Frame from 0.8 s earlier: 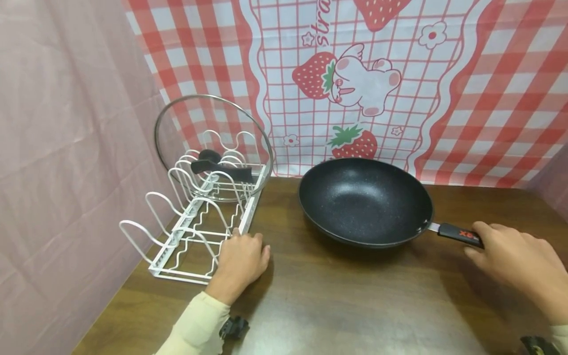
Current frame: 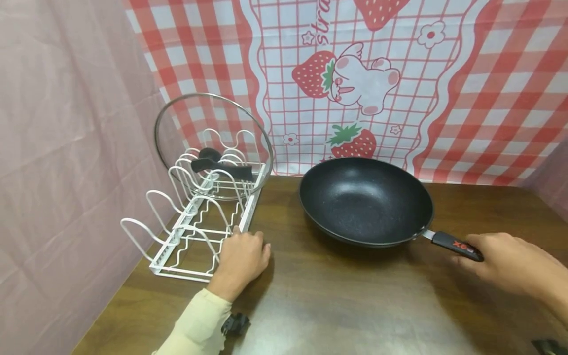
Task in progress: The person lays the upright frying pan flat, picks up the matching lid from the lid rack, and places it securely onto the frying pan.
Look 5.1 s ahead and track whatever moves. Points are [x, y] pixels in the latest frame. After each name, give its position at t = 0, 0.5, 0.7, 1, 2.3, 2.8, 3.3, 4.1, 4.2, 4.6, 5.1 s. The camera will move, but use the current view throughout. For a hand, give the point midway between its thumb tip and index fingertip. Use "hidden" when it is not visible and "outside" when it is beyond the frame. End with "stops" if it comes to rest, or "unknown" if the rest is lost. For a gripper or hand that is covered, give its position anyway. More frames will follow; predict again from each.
black frying pan: [366, 202] [367, 202] [367, 203] [370, 200] [375, 195] stops
right hand: [463, 260] [461, 265] [460, 266] [458, 269] [437, 263] [423, 269] [423, 258] [410, 257] [408, 256] [399, 253] [385, 255]

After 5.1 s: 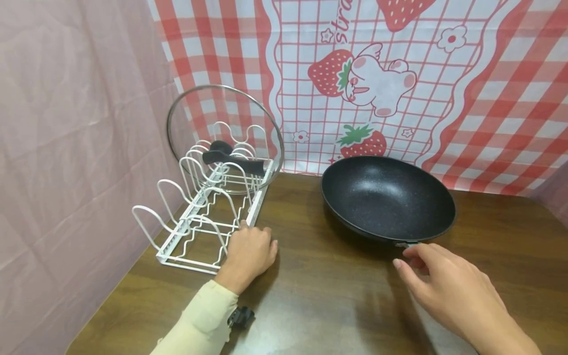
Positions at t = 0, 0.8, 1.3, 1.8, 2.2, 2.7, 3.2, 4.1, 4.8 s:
left hand: [274, 238] [274, 238] [277, 238] [277, 237] [276, 230] [293, 219] [280, 192] [266, 167] [266, 158]
right hand: [399, 257] [409, 249] [419, 254] [422, 253] [425, 255] [424, 257] [425, 255] [425, 257] [424, 259]

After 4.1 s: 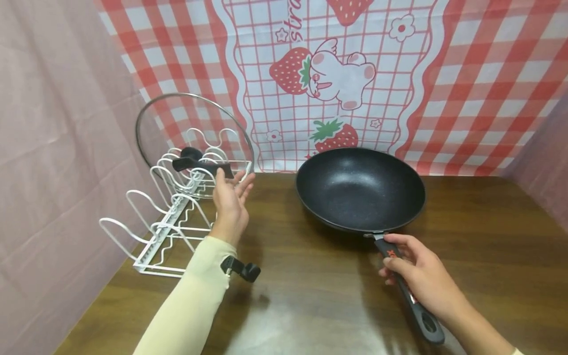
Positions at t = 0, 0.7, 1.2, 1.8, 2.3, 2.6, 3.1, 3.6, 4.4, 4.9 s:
glass lid with black handle: [194, 146] [194, 146] [194, 146] [194, 146] [195, 146] [196, 146] [196, 146] [198, 145] [202, 134] [200, 127]
left hand: [233, 169] [232, 160] [222, 157] [219, 159] [219, 153] [217, 153] [211, 161] [213, 161] [216, 154] [214, 150]

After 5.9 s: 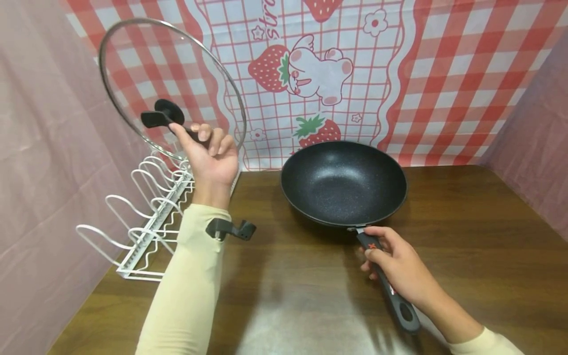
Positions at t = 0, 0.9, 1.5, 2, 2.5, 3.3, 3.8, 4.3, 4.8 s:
glass lid with black handle: [172, 95] [216, 90] [246, 98] [257, 98] [276, 106] [297, 123] [305, 133] [317, 138] [330, 141]
left hand: [190, 130] [218, 132] [251, 137] [259, 141] [276, 145] [298, 154] [309, 151] [322, 152] [337, 153]

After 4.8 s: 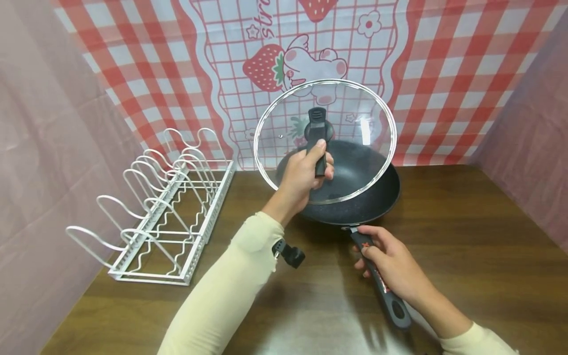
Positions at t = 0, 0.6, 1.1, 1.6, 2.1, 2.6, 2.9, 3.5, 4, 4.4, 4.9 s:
glass lid with black handle: [325, 141] [330, 144] [337, 150] [342, 158] [343, 165] [344, 170] [342, 173] [340, 175] stops
left hand: [332, 152] [337, 150] [346, 154] [354, 158] [357, 163] [358, 167] [358, 170] stops

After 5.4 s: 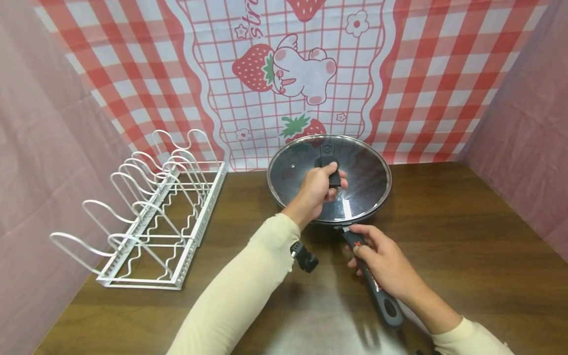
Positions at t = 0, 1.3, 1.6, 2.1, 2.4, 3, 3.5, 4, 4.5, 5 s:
left hand: [344, 168] [347, 168] [348, 168] [348, 167] [349, 169] [340, 174] [334, 179] [329, 183] [321, 187] [303, 193]

